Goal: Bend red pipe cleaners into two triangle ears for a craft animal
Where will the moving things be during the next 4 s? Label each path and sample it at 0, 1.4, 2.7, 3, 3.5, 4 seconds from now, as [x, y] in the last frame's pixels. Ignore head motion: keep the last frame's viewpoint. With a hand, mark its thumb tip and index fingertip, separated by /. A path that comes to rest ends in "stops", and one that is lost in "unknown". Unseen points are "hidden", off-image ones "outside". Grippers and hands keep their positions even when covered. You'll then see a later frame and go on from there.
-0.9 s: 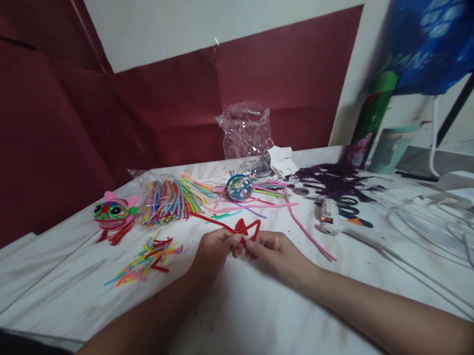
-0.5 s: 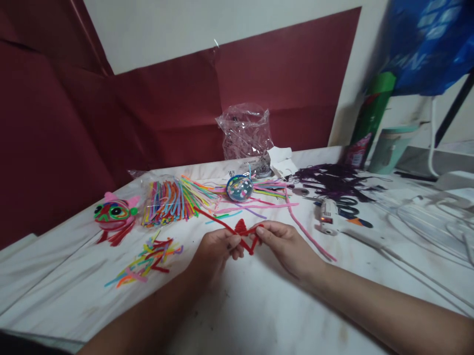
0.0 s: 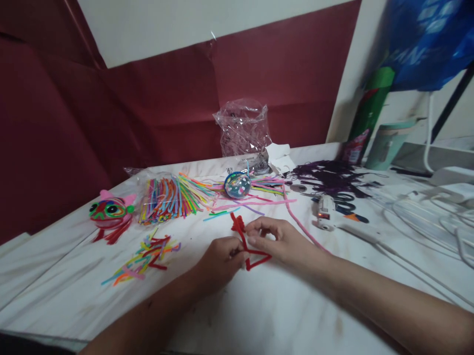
red pipe cleaner bent into an open triangle: [252, 255] [250, 248] [250, 243] [246, 236] stops
left hand: [245, 255]/[241, 265] [246, 253]/[247, 255] [239, 240]/[235, 246] [235, 232]/[229, 241] [237, 233]/[233, 243] [234, 237]/[233, 244]
right hand: [247, 239]/[247, 239] [249, 237]/[258, 245] [250, 245]/[246, 252] [247, 244]/[240, 253] [246, 246]/[237, 250] [244, 249]/[259, 260]

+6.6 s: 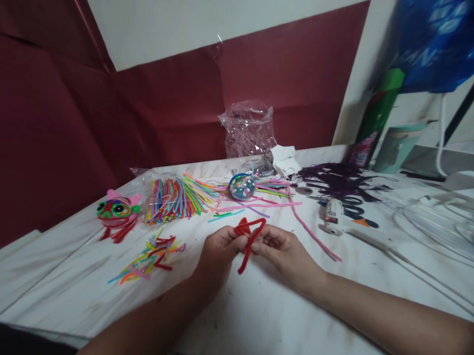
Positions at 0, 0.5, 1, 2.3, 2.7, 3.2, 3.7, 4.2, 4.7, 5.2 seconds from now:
red pipe cleaner bent into an open triangle: [250, 235] [251, 235] [252, 234] [252, 238] [265, 272] [258, 250] [257, 247] [252, 241] stops
left hand: [250, 238]/[244, 245] [247, 236]/[244, 244] [249, 243]/[248, 244] [242, 235]/[239, 250] [257, 263]/[248, 272] [248, 245]/[245, 257] [248, 244]/[247, 244] [243, 239]/[240, 243] stops
right hand: [250, 245]/[251, 244] [251, 246]/[250, 242] [254, 243]/[250, 243] [254, 243]/[256, 256] [262, 246]/[246, 240] [256, 251]/[252, 260] [252, 249]/[250, 258] [252, 250]/[250, 254] [253, 244]/[254, 254] [251, 243]/[256, 254]

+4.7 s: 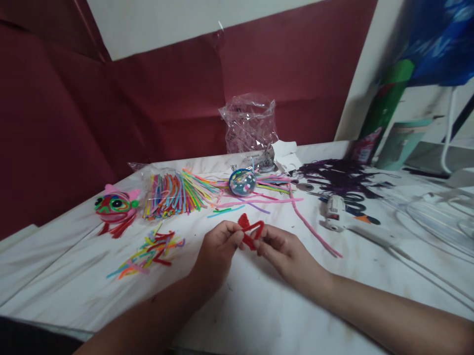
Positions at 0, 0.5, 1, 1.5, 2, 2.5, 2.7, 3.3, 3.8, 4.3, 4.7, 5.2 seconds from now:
red pipe cleaner bent into an open triangle: [253, 235] [252, 236] [254, 236] [256, 237] [257, 242] [247, 231] [250, 234] [256, 237] [249, 229] [263, 211] [264, 209] [249, 235]
left hand: [244, 235]/[242, 239] [242, 233]/[241, 239] [245, 237]/[241, 245] [245, 235]/[244, 238] [247, 241]/[246, 250] [236, 230]/[236, 238] [242, 234]/[239, 241] [248, 238]/[246, 244] [241, 230]/[238, 239] [220, 211]/[220, 212] [234, 231]/[232, 236] [248, 243]/[245, 246]
right hand: [253, 240]/[254, 250] [251, 239]/[256, 250] [250, 247]/[255, 258] [251, 241]/[259, 256] [255, 234]/[254, 249] [251, 235]/[253, 244] [251, 238]/[254, 246] [260, 224]/[255, 236] [250, 236]/[255, 246] [262, 219]/[270, 231] [263, 215]/[271, 225] [250, 247]/[259, 252]

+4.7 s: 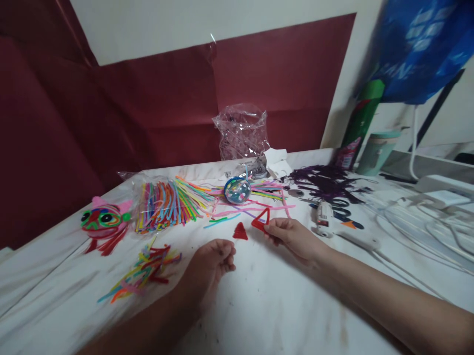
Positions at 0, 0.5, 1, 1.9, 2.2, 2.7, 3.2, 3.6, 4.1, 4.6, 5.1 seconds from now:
red pipe cleaner bent into an open triangle: [261, 221] [248, 248] [249, 251] [251, 253] [263, 236] [255, 259] [247, 250] [242, 246] [248, 254] [250, 263] [247, 262]
left hand: [234, 246]/[232, 250] [247, 257]/[245, 260] [246, 253]/[242, 260] [244, 255]/[243, 263] [241, 251]/[238, 249] [248, 259]/[245, 268] [241, 250]/[242, 259] [240, 252]/[241, 260] [248, 261]/[248, 271] [247, 267]/[245, 275] [289, 345]/[293, 353]
right hand: [261, 228]/[269, 237] [251, 262]/[259, 266] [256, 234]/[259, 257] [249, 253]/[254, 267] [257, 242]/[261, 248] [252, 256]/[257, 271] [252, 255]/[260, 265] [257, 238]/[266, 245] [260, 228]/[265, 239] [274, 184]/[280, 194] [234, 232]/[243, 239]

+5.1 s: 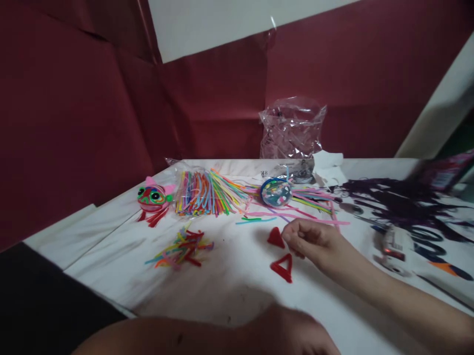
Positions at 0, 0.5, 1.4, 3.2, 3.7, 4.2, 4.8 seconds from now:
left hand: outside [201, 208]/[192, 211] [198, 217]/[196, 224] [197, 219]/[202, 208] [181, 230]/[184, 220] [213, 245]/[218, 242] [316, 314]/[298, 314]
right hand: [283, 234]/[289, 243] [280, 234]/[286, 245] [292, 258]/[298, 272] unknown

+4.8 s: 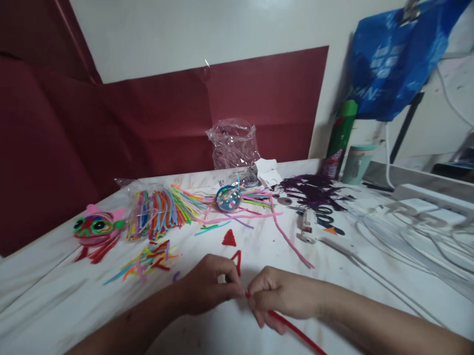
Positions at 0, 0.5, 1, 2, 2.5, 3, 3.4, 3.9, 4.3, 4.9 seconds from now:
red pipe cleaner bent into an open triangle: [236, 261] [236, 261] [237, 265] [234, 257] [242, 262] [237, 255] [228, 244] [231, 244] [237, 248] [236, 249]
long red pipe cleaner: [289, 324] [286, 321] [290, 302] [292, 302] [281, 300] [280, 299] [286, 296] [309, 317] [314, 323] [315, 323]
left hand: [247, 298]/[237, 304] [237, 282]/[236, 294] [228, 260]/[228, 271] [235, 265]/[231, 256] [236, 262]/[233, 270] [236, 261]/[236, 266] [224, 246]/[226, 253] [226, 252]/[226, 260] [229, 254]/[231, 261] [230, 254]/[232, 253]
right hand: [259, 310]/[264, 331] [249, 304]/[255, 320] [245, 273]/[253, 285] [236, 252]/[240, 257] [234, 243]/[242, 256] [237, 237]/[240, 248] [238, 243]/[239, 252] [242, 251]/[243, 258] [242, 253]/[245, 262] [239, 256]/[244, 266]

